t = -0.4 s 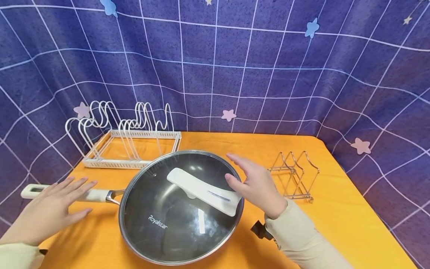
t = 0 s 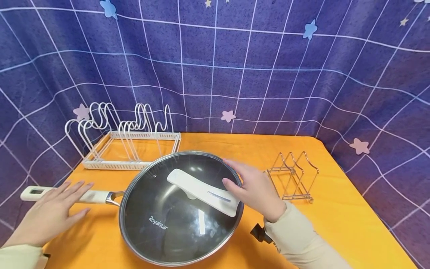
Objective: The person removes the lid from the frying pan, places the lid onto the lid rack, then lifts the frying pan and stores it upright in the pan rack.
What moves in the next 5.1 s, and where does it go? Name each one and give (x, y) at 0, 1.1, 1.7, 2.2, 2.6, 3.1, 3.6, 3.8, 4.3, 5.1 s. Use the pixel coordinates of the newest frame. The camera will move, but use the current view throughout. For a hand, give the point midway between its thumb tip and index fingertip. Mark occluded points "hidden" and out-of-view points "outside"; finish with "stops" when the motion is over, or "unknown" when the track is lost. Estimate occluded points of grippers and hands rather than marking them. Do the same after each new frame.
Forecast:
left hand: (89, 192) (83, 196) stops
right hand: (219, 170) (204, 192) (203, 196) (200, 195) (202, 194) (201, 195) (202, 196) (203, 195) (204, 196) (207, 194)

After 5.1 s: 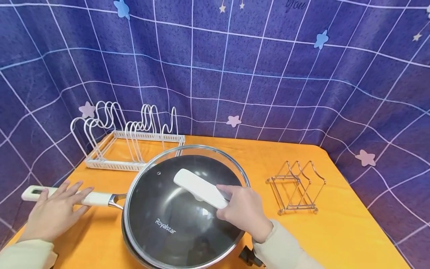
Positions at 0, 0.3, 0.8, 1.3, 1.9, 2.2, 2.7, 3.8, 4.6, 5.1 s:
glass lid with white handle: (187, 207) (187, 208) (191, 207) (201, 202) (213, 195) (218, 194) (225, 184) (234, 179) (241, 180) (243, 181)
left hand: (87, 197) (92, 196) (102, 193) (110, 192) (115, 189) (117, 186) (123, 187) (131, 187) (141, 190) (149, 192)
right hand: (214, 199) (216, 201) (220, 202) (226, 198) (236, 194) (239, 194) (247, 188) (257, 187) (261, 186) (263, 188)

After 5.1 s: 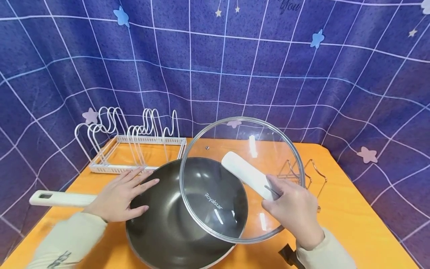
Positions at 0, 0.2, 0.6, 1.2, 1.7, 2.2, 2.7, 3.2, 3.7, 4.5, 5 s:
glass lid with white handle: (242, 180) (245, 180) (252, 180) (266, 176) (278, 173) (286, 176) (299, 171) (310, 174) (319, 175) (332, 172) (346, 173)
left hand: (151, 194) (154, 195) (159, 194) (172, 192) (173, 188) (182, 183) (194, 182) (210, 178) (219, 179) (230, 181) (239, 179)
right hand: (263, 187) (265, 187) (272, 189) (287, 186) (298, 183) (308, 186) (322, 185) (331, 185) (339, 188) (352, 188) (364, 188)

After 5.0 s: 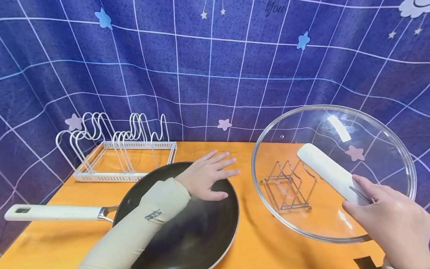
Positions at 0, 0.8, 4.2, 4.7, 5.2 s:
glass lid with white handle: (333, 173) (350, 175) hidden (389, 187) (382, 183)
left hand: (229, 183) (241, 177) (289, 184) (286, 185) (283, 186)
right hand: (351, 188) (364, 186) unknown

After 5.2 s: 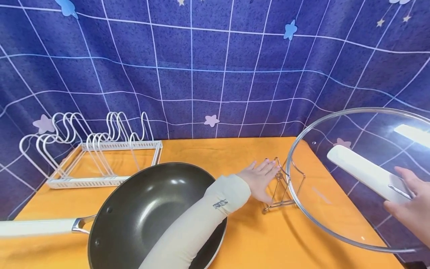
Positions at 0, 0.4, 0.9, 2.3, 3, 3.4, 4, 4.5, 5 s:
glass lid with white handle: (370, 180) (370, 177) (360, 174) (346, 169) (341, 167) (339, 165) (339, 165) (339, 164) (336, 162)
right hand: (391, 187) (390, 185) (375, 180) (345, 176) (344, 170) (339, 166) stops

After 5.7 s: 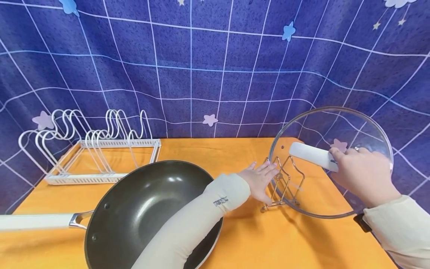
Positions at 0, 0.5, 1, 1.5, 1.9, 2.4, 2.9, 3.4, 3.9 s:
left hand: (271, 186) (273, 178) (256, 168) (233, 164) (201, 177) (148, 191) (106, 190) (81, 200) (73, 211)
right hand: (332, 164) (316, 157) (296, 166) (280, 189) (268, 216) (237, 219) (217, 213) (213, 213) (213, 217)

